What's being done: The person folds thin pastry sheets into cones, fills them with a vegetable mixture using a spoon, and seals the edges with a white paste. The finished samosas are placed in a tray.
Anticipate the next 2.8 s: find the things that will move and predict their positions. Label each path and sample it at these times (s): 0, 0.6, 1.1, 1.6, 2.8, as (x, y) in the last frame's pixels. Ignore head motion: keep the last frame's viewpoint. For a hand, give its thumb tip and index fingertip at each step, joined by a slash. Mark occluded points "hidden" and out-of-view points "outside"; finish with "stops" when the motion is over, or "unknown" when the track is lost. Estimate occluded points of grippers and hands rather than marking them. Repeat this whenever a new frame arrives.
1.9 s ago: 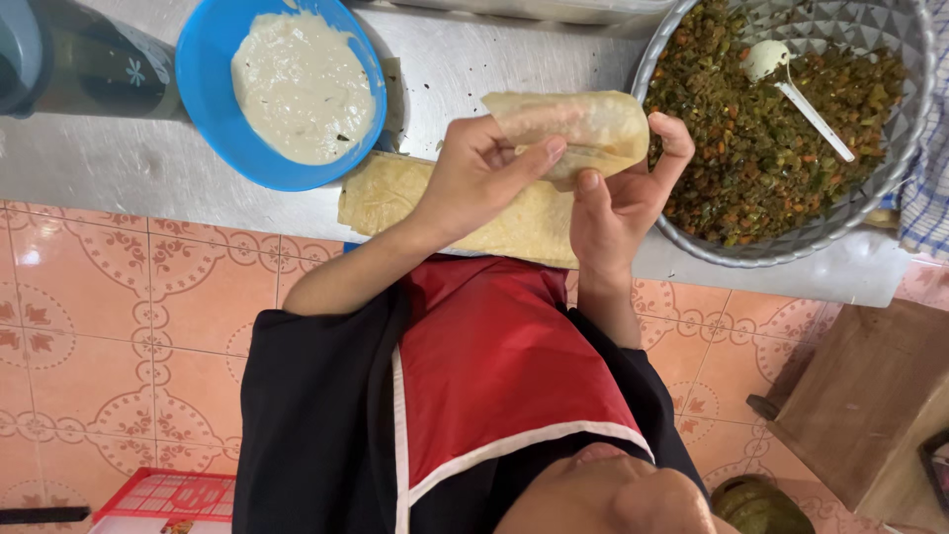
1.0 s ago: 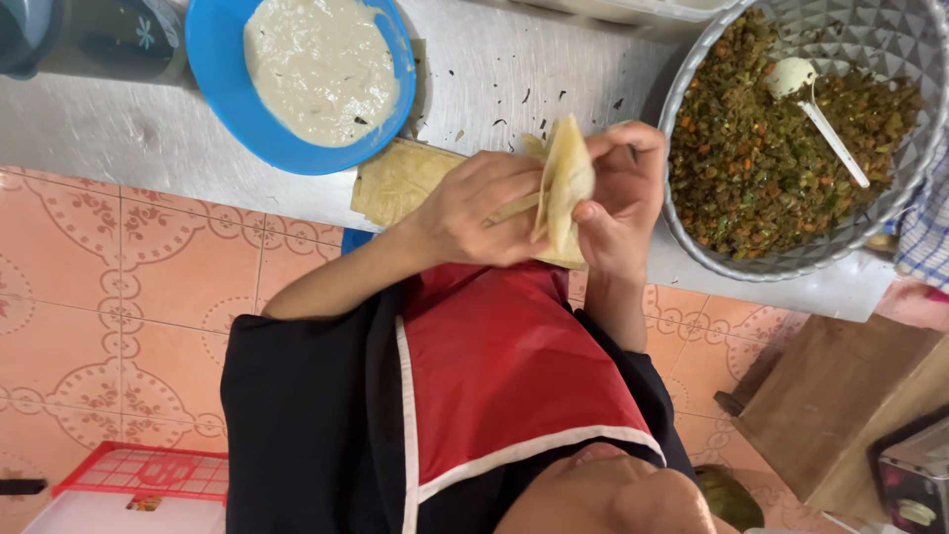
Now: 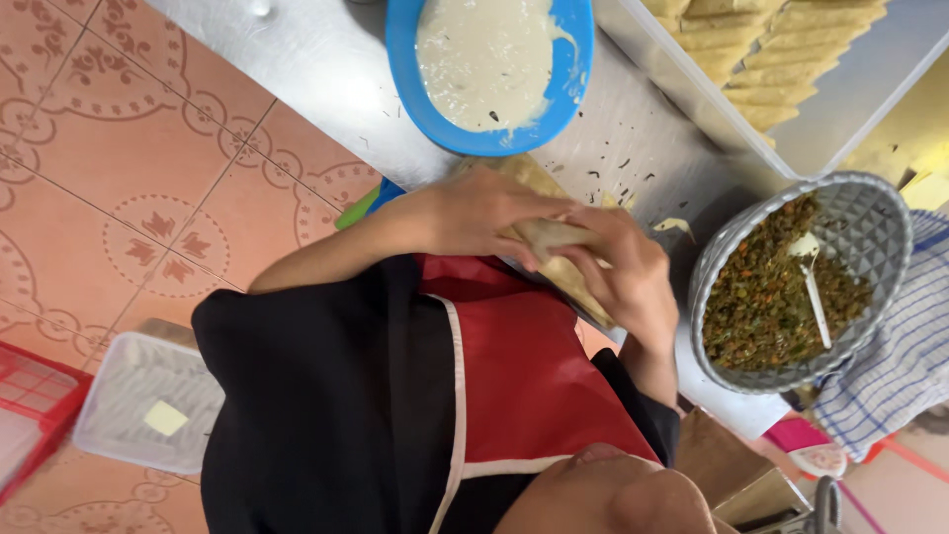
folded samosa pastry: (549, 234) (470, 82) (558, 157) (611, 151) (642, 211)
left hand: (534, 269)/(575, 205) (490, 136)/(475, 44) (558, 207)/(582, 109) (600, 208)/(623, 105) (612, 219)/(623, 196)
right hand: (567, 250)/(589, 220) (622, 32)/(603, 68) (758, 49)/(625, 113) (571, 219)/(599, 168) (660, 245)/(719, 211)

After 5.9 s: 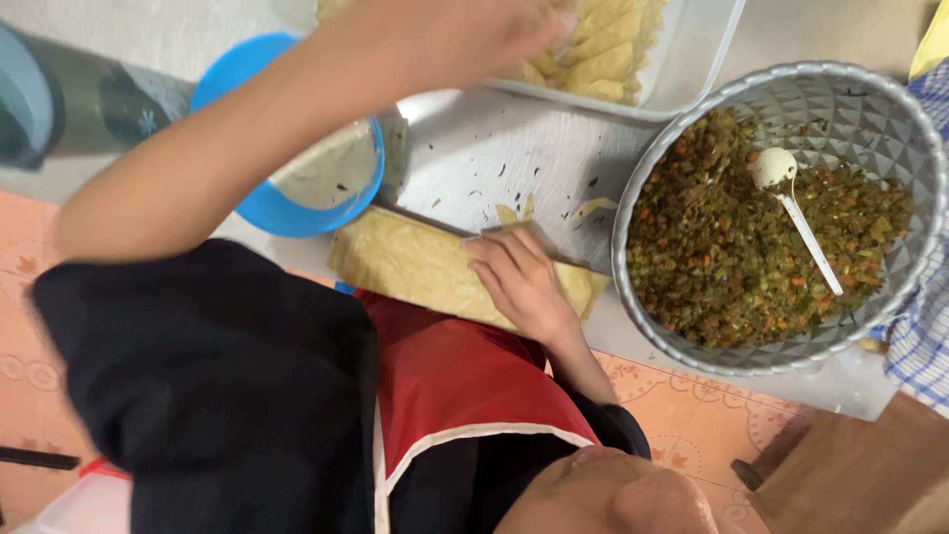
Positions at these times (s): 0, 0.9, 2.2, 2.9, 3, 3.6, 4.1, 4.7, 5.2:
white plastic spoon: (795, 215) (795, 215) (795, 215) (795, 215) (795, 215) (795, 215) (795, 215) (744, 238) (772, 227)
thin samosa pastry sheet: (437, 270) (387, 286) (474, 273) (510, 277) (510, 309) (492, 300) (454, 322) (493, 347) (458, 233)
stack of pastry sheets: (452, 276) (416, 290) (466, 304) stops
left hand: (526, 79)/(529, 35) (377, 292)/(388, 269) (479, 290)/(489, 247) (468, 294)/(486, 242) (466, 296)/(488, 258) (465, 315)/(492, 274) (421, 339)/(450, 296) (455, 401)/(510, 370) (473, 294)/(506, 268)
right hand: (473, 265)/(472, 247) (402, 275)/(420, 235) (511, 248)/(535, 218) (544, 265)/(568, 243) (543, 303)/(563, 297) (500, 299)/(529, 294) (492, 315)/(464, 296) (775, 281)/(775, 261) (828, 267)/(824, 260)

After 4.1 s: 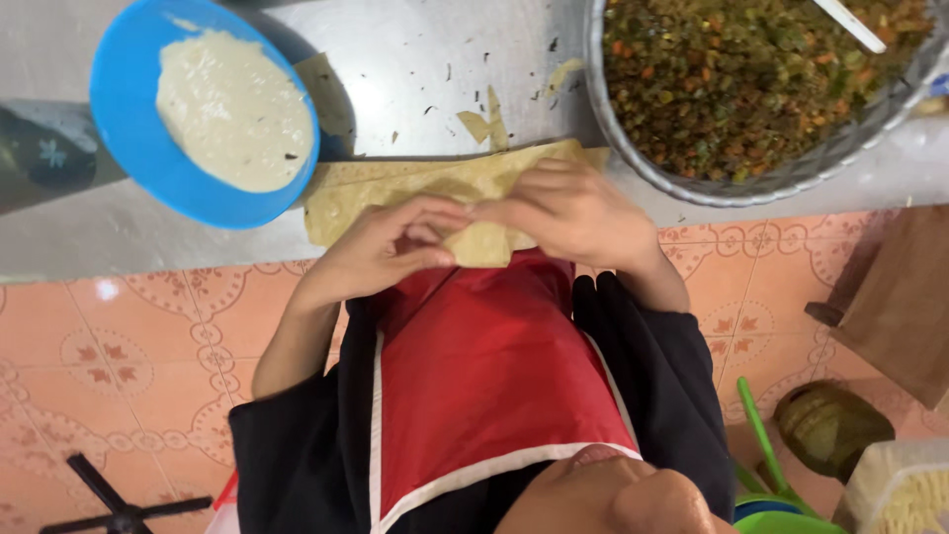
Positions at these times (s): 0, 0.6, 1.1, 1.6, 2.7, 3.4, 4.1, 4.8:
white plastic spoon: (845, 19) (819, 6) outside outside outside outside outside outside
thin samosa pastry sheet: (482, 237) (532, 240) (449, 115) (457, 90) outside outside (608, 96) (529, 88)
left hand: (452, 264)/(468, 208) (502, 311)/(553, 258) (484, 185)/(513, 141) (498, 158)/(517, 112) (696, 10)/outside (693, 67)/outside (553, 103)/(550, 32) (486, 149)/(474, 102)
right hand: (521, 216)/(482, 203) (869, 49)/(865, 17) (943, 8)/(935, 2) outside outside outside (621, 166)/(620, 106) (544, 116)/(574, 72)

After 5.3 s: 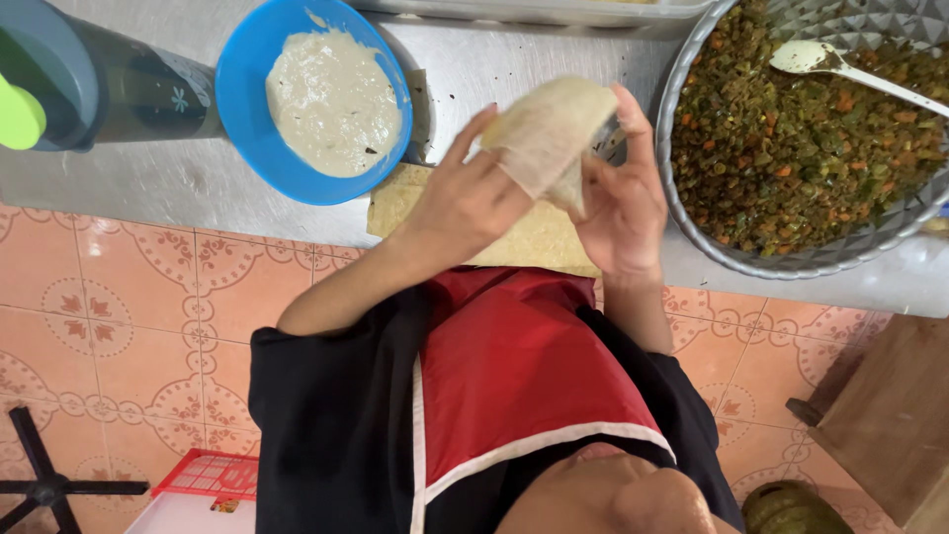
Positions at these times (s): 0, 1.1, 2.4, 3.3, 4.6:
thin samosa pastry sheet: (549, 133) (541, 214) (277, 157) (371, 161) (485, 148)
left hand: (543, 205)/(547, 161) (515, 221)/(529, 208) (312, 195)/(238, 121) (401, 193)/(359, 128) (451, 157)/(472, 119)
right hand: (599, 177)/(618, 95) (571, 194)/(605, 120) (368, 135)/(312, 108) (308, 50)/(329, 105) (526, 137)/(552, 98)

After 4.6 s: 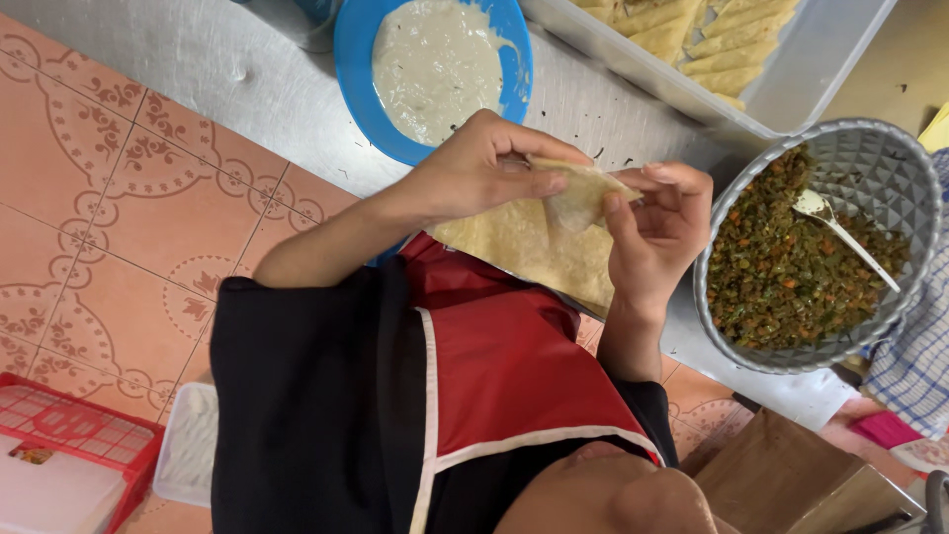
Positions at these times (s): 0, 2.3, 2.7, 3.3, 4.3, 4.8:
thin samosa pastry sheet: hidden (521, 245) (521, 245) (497, 241) (493, 231) (489, 242)
stack of pastry sheets: (522, 245) (522, 245) (522, 245) (512, 249) (501, 245) (493, 245)
right hand: (613, 194)/(654, 174) (587, 241)/(600, 221) (593, 248)/(592, 239) (561, 240)/(564, 235) (514, 240)/(558, 207) (512, 241)/(541, 228)

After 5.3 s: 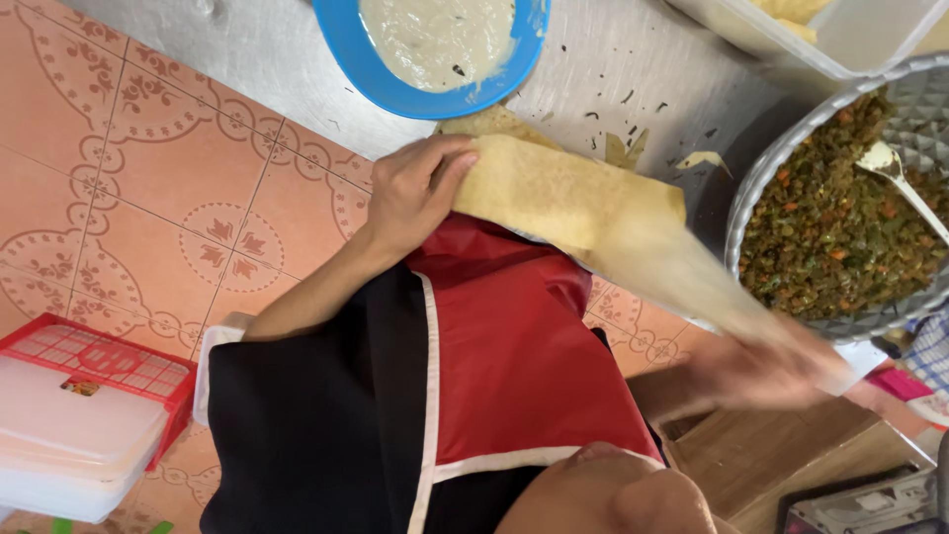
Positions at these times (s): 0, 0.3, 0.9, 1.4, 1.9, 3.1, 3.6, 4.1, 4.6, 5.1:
white plastic spoon: (906, 188) (906, 188) (906, 188) (906, 188) (906, 188) (906, 188) (859, 197) (865, 194) (844, 208) (838, 227)
thin samosa pastry sheet: (682, 270) (759, 341) (646, 171) (670, 146) (631, 203) (596, 262) (590, 142) (597, 105) (653, 124) (744, 133)
stack of pastry sheets: (556, 196) (735, 240) stops
left hand: (471, 156)/(467, 141) (513, 180)/(518, 150) (646, 184)/(667, 111) (620, 188)/(646, 144) (636, 247)/(668, 230) (574, 309)/(593, 306) (617, 203)/(648, 192) (629, 188)/(650, 162) (669, 184)/(738, 124) (734, 175)/(770, 158)
right hand: (730, 268)/(744, 266) (796, 270)/(808, 261) (683, 160)/(758, 124) (721, 163)/(784, 145) (631, 210)/(692, 158) (685, 256)/(682, 227) (931, 263)/(940, 232) (944, 232)/outside (924, 232)/outside (905, 241)/(926, 239)

